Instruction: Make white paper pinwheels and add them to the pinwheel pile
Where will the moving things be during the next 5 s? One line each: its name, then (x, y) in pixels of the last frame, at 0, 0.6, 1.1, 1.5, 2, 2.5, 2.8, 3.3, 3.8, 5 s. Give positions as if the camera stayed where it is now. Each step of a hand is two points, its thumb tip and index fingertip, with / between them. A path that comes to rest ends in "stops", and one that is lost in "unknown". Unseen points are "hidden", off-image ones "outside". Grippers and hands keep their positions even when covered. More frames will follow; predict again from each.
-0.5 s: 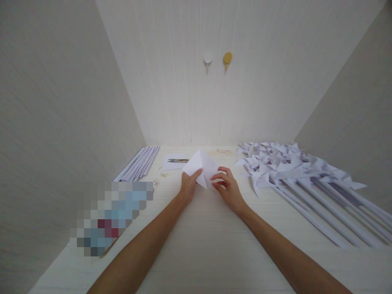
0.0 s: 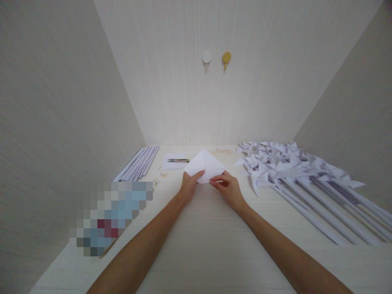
white paper pinwheel: (205, 167) (211, 171) (211, 170) (209, 169) (215, 175) (211, 182) (212, 181) (212, 183) (212, 183) (208, 172)
left hand: (205, 170)/(202, 162) (212, 175)/(208, 166) (212, 174)/(209, 168) (211, 173)/(206, 167) (211, 177)/(213, 175) (213, 184)/(213, 176) (213, 183)/(213, 175) (212, 183)/(214, 175) (212, 184)/(214, 176) (208, 173)/(205, 165)
right hand: (211, 182)/(210, 182) (215, 176)/(214, 177) (215, 174)/(216, 177) (217, 175)/(229, 170) (219, 174)/(229, 167) (215, 184)/(219, 168) (214, 183)/(220, 169) (214, 184)/(220, 169) (215, 183)/(220, 169) (212, 178)/(212, 179)

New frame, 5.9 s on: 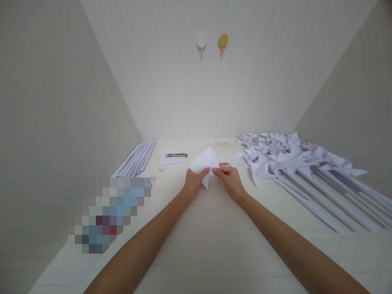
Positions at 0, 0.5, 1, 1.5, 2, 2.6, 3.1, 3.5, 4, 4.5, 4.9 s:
white paper pinwheel: (209, 166) (209, 166) (209, 166) (209, 166) (209, 166) (209, 167) (209, 167) (209, 167) (207, 165) (210, 166) (212, 179)
left hand: (210, 168)/(208, 163) (209, 168)/(208, 164) (210, 168)/(208, 165) (210, 168)/(209, 166) (210, 168)/(209, 166) (210, 169)/(208, 166) (210, 169)/(209, 167) (210, 169)/(209, 167) (208, 166)/(206, 160) (211, 169)/(209, 166) (212, 180)/(214, 174)
right hand: (213, 169)/(213, 175) (214, 168)/(214, 177) (213, 169)/(213, 176) (213, 169)/(213, 177) (213, 169)/(215, 178) (212, 169)/(212, 176) (212, 169)/(212, 177) (212, 170)/(212, 177) (213, 170)/(225, 162) (216, 168)/(226, 161) (215, 179)/(218, 163)

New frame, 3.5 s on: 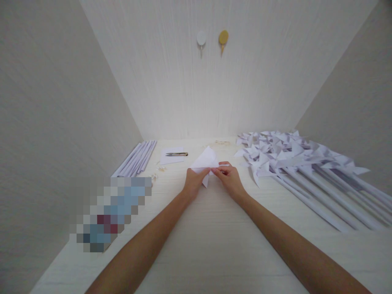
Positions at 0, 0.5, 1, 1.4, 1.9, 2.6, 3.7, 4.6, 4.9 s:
white paper pinwheel: (209, 166) (208, 164) (211, 165) (212, 178) (212, 172) (206, 163) (210, 164) stops
left hand: (211, 168)/(209, 166) (209, 165)/(206, 159) (212, 168)/(210, 164) (213, 178)/(214, 173) (211, 170)/(208, 166) (204, 163)/(203, 161) (211, 166)/(208, 165) stops
right hand: (212, 169)/(212, 175) (213, 169)/(225, 161) (216, 167)/(227, 160) (215, 177)/(219, 162) (221, 168)/(225, 156) (211, 172)/(212, 172) (214, 165)/(214, 169) (215, 167)/(227, 164) (215, 167)/(228, 163)

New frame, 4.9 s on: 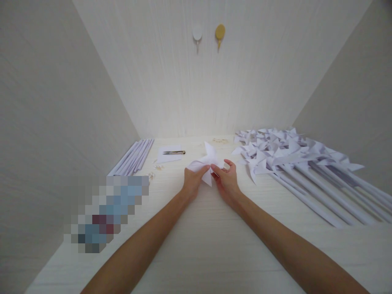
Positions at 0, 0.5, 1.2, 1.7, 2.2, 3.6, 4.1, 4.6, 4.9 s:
white paper pinwheel: (209, 163) (211, 170) (210, 171) (203, 163) (206, 163) (207, 164) (209, 165) (219, 189) (214, 199)
left hand: (210, 165)/(208, 163) (207, 167)/(207, 169) (206, 169)/(205, 170) (199, 161)/(198, 161) (206, 165)/(206, 164) (209, 166)/(207, 164) (207, 166)/(206, 165) (213, 191)/(217, 180) (208, 201)/(213, 191)
right hand: (212, 165)/(226, 161) (215, 169)/(223, 154) (216, 167)/(221, 153) (208, 176)/(207, 173) (211, 166)/(211, 169) (211, 165)/(212, 170) (234, 157)/(234, 160) (226, 161)/(228, 162) (220, 165)/(221, 167)

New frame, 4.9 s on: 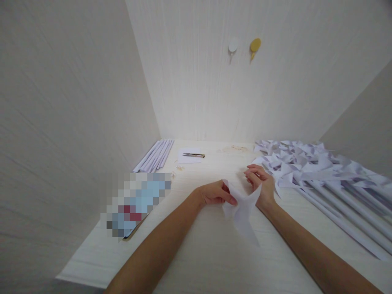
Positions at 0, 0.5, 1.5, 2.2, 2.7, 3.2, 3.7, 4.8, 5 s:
white paper pinwheel: (243, 207) (238, 219) (232, 226) (234, 230) (233, 230) (232, 228) (218, 163) (224, 167) (226, 168)
small metal pin: hidden hidden hidden hidden (181, 168) (184, 162) (228, 168) (232, 171) (230, 172)
left hand: (237, 207)/(240, 198) (229, 218)/(236, 210) (224, 223)/(232, 218) (232, 225)/(237, 220) (225, 224)/(232, 224) (223, 225)/(233, 220) (217, 164)/(216, 161) (222, 167)/(220, 168) (225, 169)/(223, 170)
right hand: (245, 172)/(245, 175) (208, 162)/(209, 165) (182, 169)/(178, 166) (182, 170)/(181, 172) (184, 167)/(181, 169) (184, 161)/(184, 166) (229, 166)/(230, 166) (233, 171)/(230, 176) (232, 172)/(230, 177)

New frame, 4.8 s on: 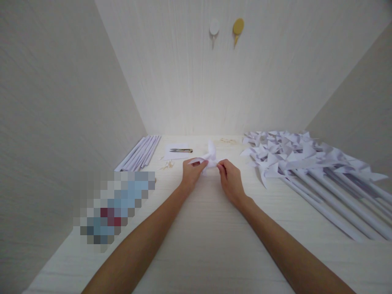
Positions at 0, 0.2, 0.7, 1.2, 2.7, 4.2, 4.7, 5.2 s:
left hand: (208, 162)/(206, 162) (210, 163)/(209, 164) (212, 164)/(211, 164) (213, 166)/(212, 166) (213, 168)/(213, 166) (211, 166)/(213, 165) stops
right hand: (219, 165)/(216, 170) (218, 166)/(216, 171) (218, 166)/(217, 173) (218, 166)/(218, 173) (220, 167)/(222, 176) (216, 167)/(216, 175) stops

